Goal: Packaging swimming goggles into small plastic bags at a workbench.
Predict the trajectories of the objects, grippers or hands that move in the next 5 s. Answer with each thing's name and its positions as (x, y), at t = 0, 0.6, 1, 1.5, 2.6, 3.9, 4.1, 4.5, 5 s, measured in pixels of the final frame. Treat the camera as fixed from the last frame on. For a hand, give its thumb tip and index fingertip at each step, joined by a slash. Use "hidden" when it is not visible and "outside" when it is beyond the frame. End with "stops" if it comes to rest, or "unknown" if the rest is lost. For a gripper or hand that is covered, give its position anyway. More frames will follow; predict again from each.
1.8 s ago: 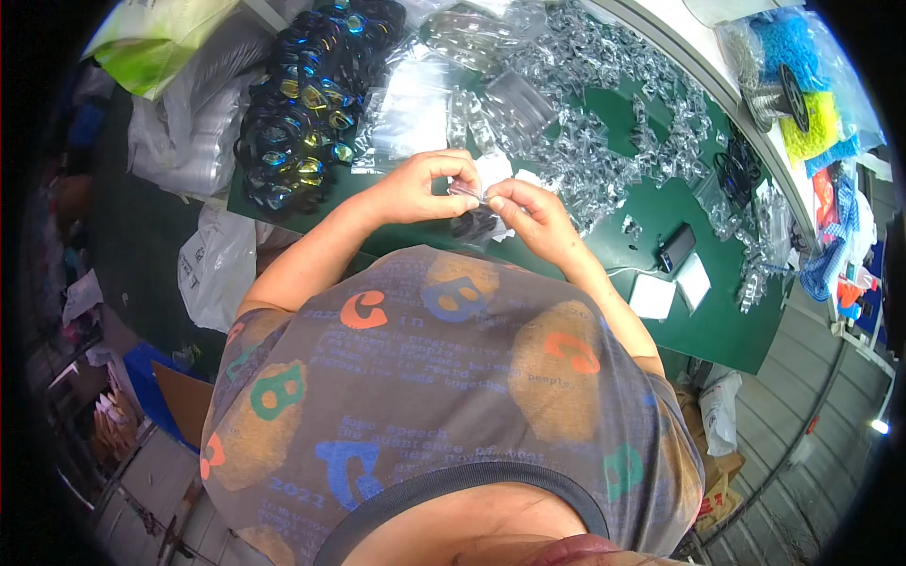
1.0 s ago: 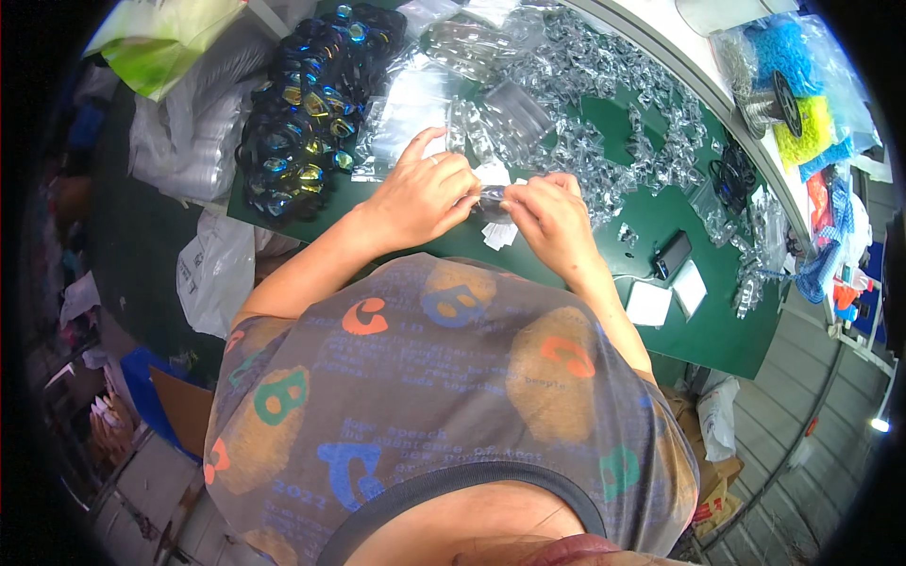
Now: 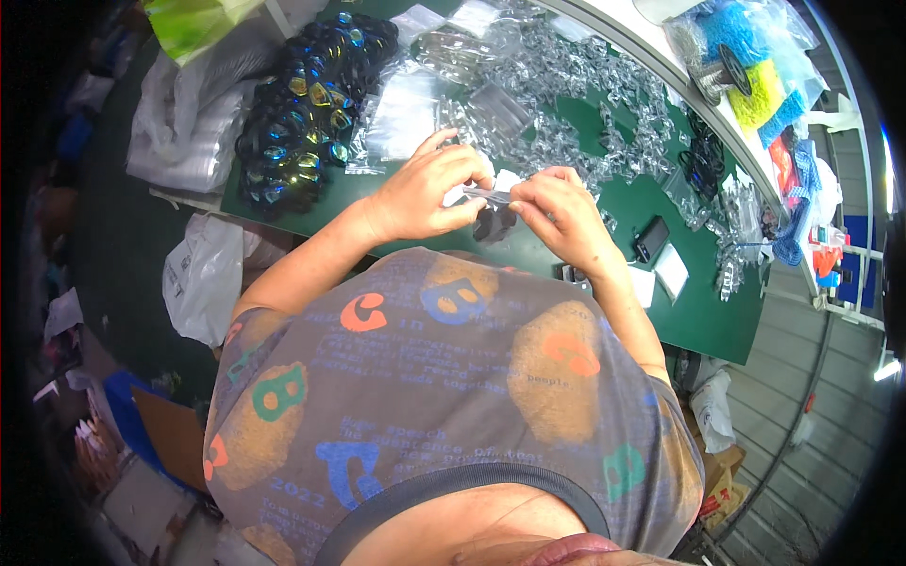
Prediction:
swimming goggles in a clear bag: (493, 215) (527, 241) (551, 241) (571, 271) (507, 265) (604, 419) (583, 403) hidden hidden
left hand: (478, 200)/(477, 191) (515, 227)/(519, 223) (547, 235)/(548, 232) (560, 269)/(561, 259) (495, 253)/(490, 252) (273, 113)/(278, 100) (259, 118)/(263, 107) (256, 100)/(259, 87) (271, 81)/(271, 71)
right hand: (517, 211)/(516, 200) (547, 236)/(546, 225) (564, 243)/(564, 233) (579, 268)/(580, 264) (521, 264)/(527, 261) (622, 435)/(618, 432) (606, 423)/(604, 431) (664, 297)/(665, 292) (602, 212)/(602, 206)

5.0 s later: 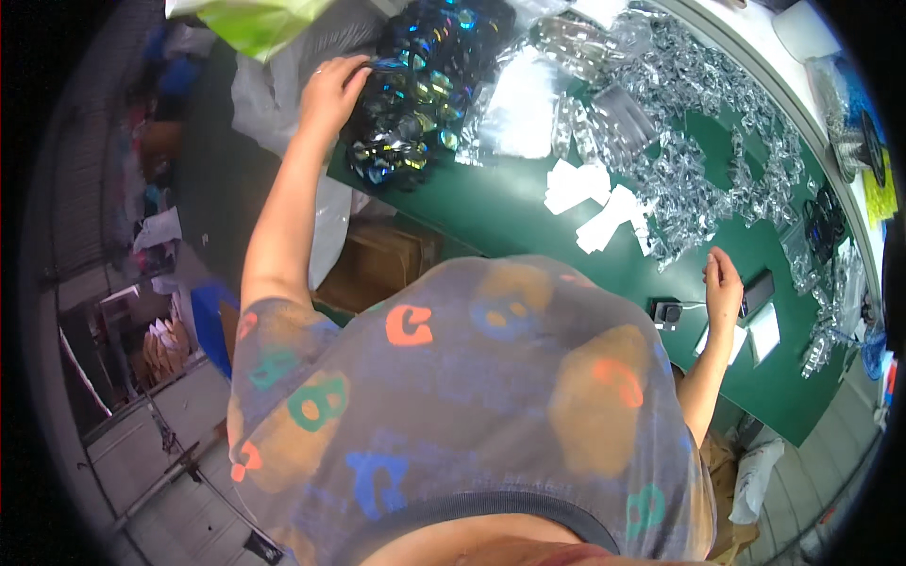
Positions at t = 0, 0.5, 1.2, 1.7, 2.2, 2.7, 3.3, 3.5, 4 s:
black mirrored swimming goggles: (382, 65) (368, 60) (456, 18) (503, 89) (539, 154) (538, 173) (512, 178) (524, 179) (553, 167)
clear plastic goggle insert: hidden hidden hidden hidden hidden hidden hidden (622, 152) (559, 176)
left hand: (365, 70)/(365, 60) (364, 28)/(376, 30) (457, 14)/(476, 24) (354, 115)/(359, 105) (537, 154)/(545, 169) (543, 175)/(550, 182) (511, 168)/(528, 178) (525, 171)/(542, 179) (548, 149)/(568, 159)
right hand: (712, 259)/(713, 250) (691, 253)/(693, 246) (473, 113)/(480, 67) (504, 162)/(512, 130) (563, 171)/(574, 140) (621, 168)/(624, 163) (623, 155)/(623, 158) (632, 156)/(632, 156) (570, 187)/(572, 170)

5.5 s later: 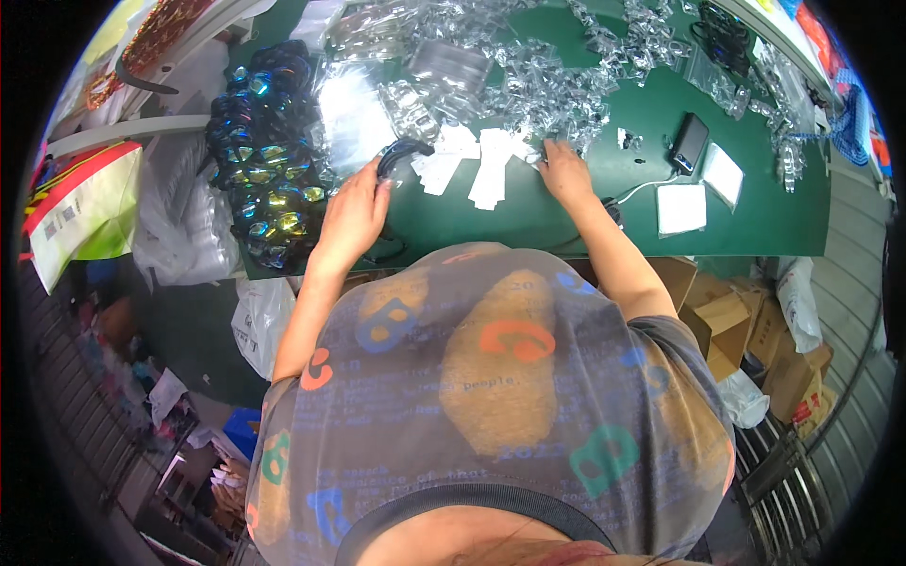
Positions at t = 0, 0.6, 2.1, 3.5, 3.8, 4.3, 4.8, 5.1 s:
black mirrored swimming goggles: (394, 158) (429, 168) (414, 186) (419, 198) (422, 197) (428, 197) (424, 194) (415, 194)
clear plastic goggle insert: (395, 168) (432, 180) (419, 203) (424, 214) (426, 213) (430, 211) hidden hidden
small clear accessory packet: (537, 154) (433, 173) (420, 208) (426, 218) (428, 219) (435, 217) hidden hidden
white paper label strip: hidden (530, 155) (526, 145) (519, 206) (517, 213) (525, 209) (413, 196) (402, 189)
left hand: (385, 183)/(377, 161) (432, 161)/(443, 160) (414, 192)/(417, 178) (419, 206)/(425, 197) (424, 207)/(430, 195) (427, 201)/(438, 196) (404, 183)/(438, 177) (410, 190)/(434, 184)
right hand: (542, 160)/(548, 147) (448, 184)/(447, 190) (532, 158)/(539, 146) (530, 240)/(529, 219) (521, 260)/(516, 234) (524, 217)/(527, 209) (428, 238)/(418, 206) (430, 214)/(427, 178)

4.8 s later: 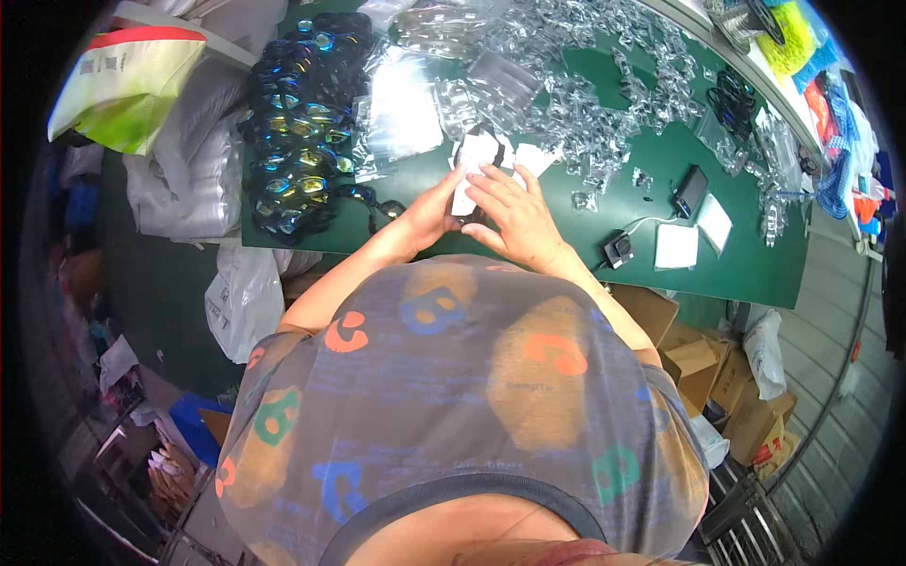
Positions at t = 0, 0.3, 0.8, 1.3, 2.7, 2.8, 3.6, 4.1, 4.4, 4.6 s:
black mirrored swimming goggles: (477, 181) (471, 179) (418, 144) (461, 158) (445, 241) (442, 239) (484, 218) (517, 204) (528, 196) (525, 196)
white paper label strip: (470, 178) (464, 169) (420, 134) (459, 157) (447, 239) (446, 236) hidden hidden hidden hidden
small clear plastic bag: hidden hidden hidden hidden hidden hidden hidden (407, 173) (420, 181) (427, 184)
left hand: (460, 167)/(486, 171) (464, 174)/(482, 176) (422, 146)/(429, 137) (465, 161)/(474, 157) (447, 215)/(462, 231) (448, 214)/(463, 234) (459, 221)/(453, 216) (443, 211)/(429, 195) (449, 216)/(442, 211) (452, 216)/(446, 213)
right hand: (474, 222)/(473, 190) (488, 197)/(490, 164) (540, 154)/(522, 149) (466, 105)/(476, 92) (474, 232)/(442, 197) (469, 238)/(441, 204) (486, 236)/(493, 240) (517, 222)/(520, 225) (523, 213)/(524, 212) (520, 215)/(522, 213)

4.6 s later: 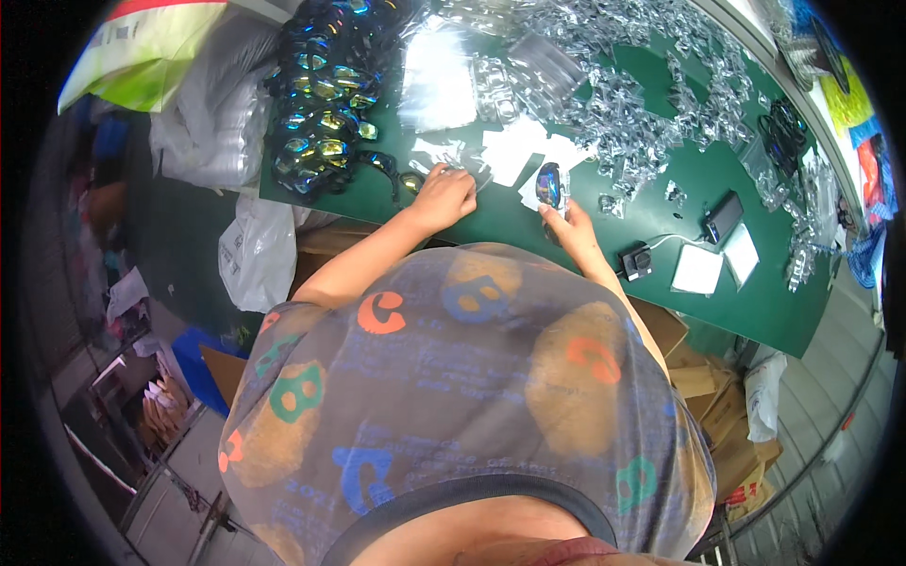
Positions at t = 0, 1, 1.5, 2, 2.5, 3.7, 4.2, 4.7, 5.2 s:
black mirrored swimming goggles: (551, 190) (548, 163) (521, 155) (532, 162) (548, 157) (490, 174) (476, 185) (479, 168) (487, 172)
small clear plastic bag: (450, 160) (477, 200) (496, 189) (500, 190) (500, 183) (488, 143) (465, 147) (470, 145) (484, 144)
left hand: (471, 196)/(466, 193) (489, 180)/(479, 178) (497, 195)/(493, 189) (493, 187)/(485, 181) (484, 180)/(476, 173) (467, 160)/(467, 156) (449, 171)/(447, 164) (465, 169)/(466, 162) (464, 177)/(465, 170)
right hand: (542, 208)/(545, 207) (524, 184)/(533, 164) (506, 182)/(510, 165) (510, 183)/(511, 168) (524, 180)/(534, 160) (500, 203)/(514, 181) (479, 170)/(469, 190) (490, 190)/(501, 166) (483, 185)/(475, 175)

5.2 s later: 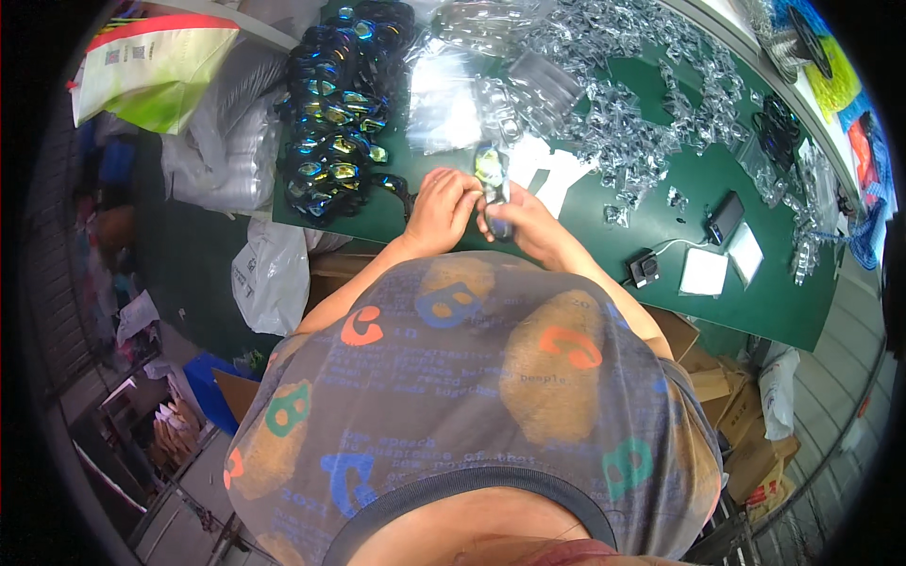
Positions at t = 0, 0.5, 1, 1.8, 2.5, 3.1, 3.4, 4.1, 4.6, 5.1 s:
black mirrored swimming goggles: (494, 191) (490, 183) (489, 192) (490, 185) (494, 185) (505, 223) (503, 209) (506, 217) stops
small clear plastic bag: (490, 164) (488, 169) (487, 173) (488, 176) (495, 184) (501, 219) (493, 205) (505, 213) stops
left hand: (474, 197)/(474, 190) (486, 198)/(478, 179) (484, 171)/(493, 177) (480, 197)/(482, 193) (497, 207)/(484, 202) (491, 216)/(477, 208) (470, 190)/(458, 178) (510, 200)/(505, 193) (478, 219)/(475, 214) (490, 186)/(489, 180)
right hand: (491, 203)/(483, 194) (488, 216)/(483, 198) (499, 228)/(508, 186) (504, 214)/(506, 191) (513, 192)/(517, 196) (506, 237)/(491, 199) (493, 234)/(503, 194) (491, 240)/(517, 190) stops

